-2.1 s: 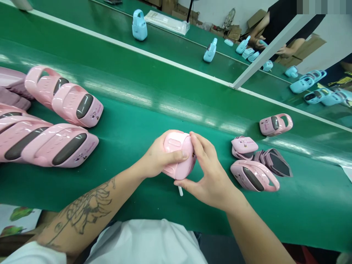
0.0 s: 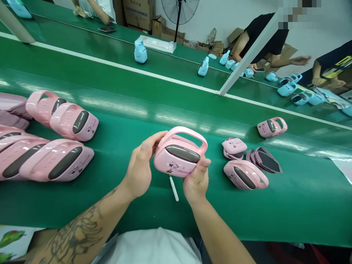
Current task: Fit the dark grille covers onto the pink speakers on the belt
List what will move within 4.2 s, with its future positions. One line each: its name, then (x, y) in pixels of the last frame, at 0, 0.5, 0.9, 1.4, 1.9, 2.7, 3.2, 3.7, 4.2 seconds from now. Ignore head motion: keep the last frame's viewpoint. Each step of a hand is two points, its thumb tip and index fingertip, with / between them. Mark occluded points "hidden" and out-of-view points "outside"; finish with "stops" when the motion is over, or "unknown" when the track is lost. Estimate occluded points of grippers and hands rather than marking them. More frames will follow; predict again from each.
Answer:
pink speaker with handle: (179, 155) (175, 159) (176, 162) (164, 155) (174, 154) (179, 156) (170, 178) (156, 211) (148, 219)
left hand: (147, 137)/(172, 135) (140, 137)/(166, 143) (145, 149)/(171, 146) (133, 130)/(160, 138) (147, 138)/(171, 137) (185, 183)/(168, 132) (173, 205)/(171, 156) (147, 231)/(158, 186) (151, 252)/(150, 186)
right hand: (207, 160)/(188, 143) (216, 161)/(183, 144) (214, 179)/(185, 151) (211, 155)/(177, 143) (188, 164)/(190, 142) (197, 156)/(182, 149) (189, 190)/(204, 155) (152, 230)/(154, 192) (150, 238)/(138, 211)

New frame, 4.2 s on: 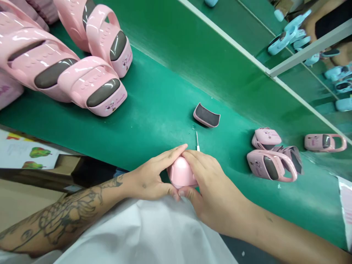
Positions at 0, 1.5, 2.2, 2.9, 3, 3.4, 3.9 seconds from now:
pink speaker with handle: (182, 172) (185, 167) (186, 164) (188, 160) (188, 159) (185, 160) (191, 151)
left hand: (180, 198)/(186, 145) (173, 142)/(188, 148) (175, 166)/(195, 144) (181, 172)/(200, 134) (188, 174)/(200, 132) (182, 145)/(198, 144) (189, 174)/(188, 129)
right hand: (183, 187)/(175, 162) (175, 179)/(184, 147) (179, 174)/(179, 163) (176, 172)/(181, 150) (177, 170)/(180, 151) (178, 169)/(179, 150) (212, 146)/(204, 129)

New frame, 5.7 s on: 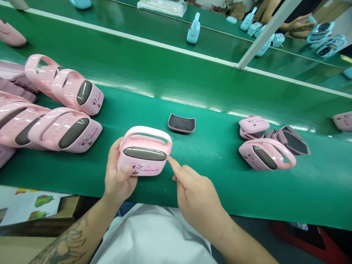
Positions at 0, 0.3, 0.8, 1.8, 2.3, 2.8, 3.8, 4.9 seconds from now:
pink speaker with handle: (144, 155) (147, 160) (153, 174) (151, 186) (151, 188) (153, 191) (149, 194) (177, 135)
white craft knife: hidden hidden (169, 185) (163, 190) (186, 193) (210, 196) (197, 172) (214, 164)
left hand: (130, 162)/(130, 140) (144, 166)/(137, 143) (141, 177)/(150, 159) (150, 188)/(163, 171) (151, 190)/(164, 173) (155, 196)/(165, 185) (157, 188)/(159, 177) (180, 154)/(166, 111)
right hand: (183, 177)/(166, 158) (171, 173)/(168, 162) (172, 188)/(167, 176) (174, 194)/(162, 189) (174, 194)/(163, 190) (160, 204)/(168, 197) (149, 211)/(165, 188) (169, 150)/(193, 123)

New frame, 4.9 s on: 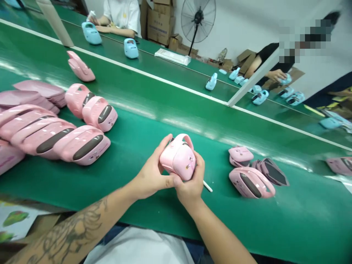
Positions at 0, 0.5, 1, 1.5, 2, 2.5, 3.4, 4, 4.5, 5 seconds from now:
pink speaker with handle: (179, 158) (173, 148) (174, 163) (163, 178) (163, 181) (163, 182) (162, 179) (158, 183) (157, 184) (155, 184)
white craft knife: (207, 186) (203, 177) (188, 164) stops
left hand: (182, 175)/(172, 137) (173, 155)/(167, 131) (173, 185)/(175, 148) (166, 207)/(165, 163) (168, 204)/(167, 166) (167, 213)/(167, 166) (165, 209)/(165, 165) (155, 200)/(163, 168) (158, 209)/(161, 168) (157, 213)/(161, 169)
right hand: (170, 170)/(192, 149) (204, 179)/(202, 174) (185, 173)/(189, 158) (165, 192)/(176, 179) (163, 192)/(176, 184) (162, 192)/(174, 187) (160, 189)/(172, 184) (160, 202)/(175, 163) (156, 197)/(164, 171) (155, 197)/(160, 170)

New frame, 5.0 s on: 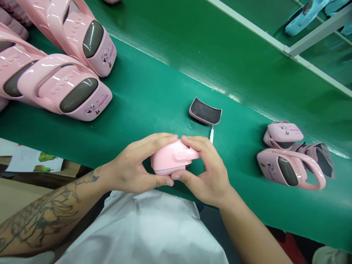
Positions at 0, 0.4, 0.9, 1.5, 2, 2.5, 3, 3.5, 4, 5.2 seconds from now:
pink speaker with handle: (172, 158) (167, 148) (171, 137) (183, 145) (217, 163) (182, 151) (183, 164) (181, 166) (183, 168) (184, 154)
left hand: (172, 188)/(182, 140) (164, 166)/(166, 128) (139, 116)/(168, 120) (135, 108)/(175, 121) (169, 152)/(200, 139) (143, 119)/(174, 127) (175, 187)/(183, 133) (184, 184)/(189, 153) (190, 185)/(194, 158) (187, 176)/(187, 141)
right hand: (171, 172)/(181, 142) (173, 172)/(200, 129) (173, 170)/(190, 132) (255, 158)/(205, 126) (312, 203)/(221, 142) (239, 165)/(206, 134) (185, 185)/(195, 146) (176, 181)/(185, 144) (178, 180)/(183, 151) (181, 168)/(189, 138)

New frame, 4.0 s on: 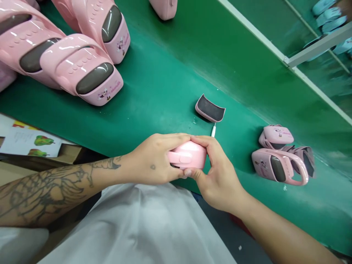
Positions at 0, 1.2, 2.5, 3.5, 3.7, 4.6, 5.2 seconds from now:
pink speaker with handle: (188, 155) (191, 144) (183, 137) (193, 132) (220, 126) (271, 98) (265, 72)
left hand: (194, 171)/(199, 148) (191, 163)/(191, 133) (189, 154)/(183, 142) (186, 153)/(192, 113) (201, 157)/(201, 100) (239, 112)/(238, 64) (247, 44)/(236, 60)
right hand: (183, 166)/(189, 140) (187, 155)/(194, 130) (185, 142)/(182, 120) (231, 116)/(202, 116) (274, 116)/(228, 105) (279, 122)/(276, 90) (272, 69)/(259, 79)

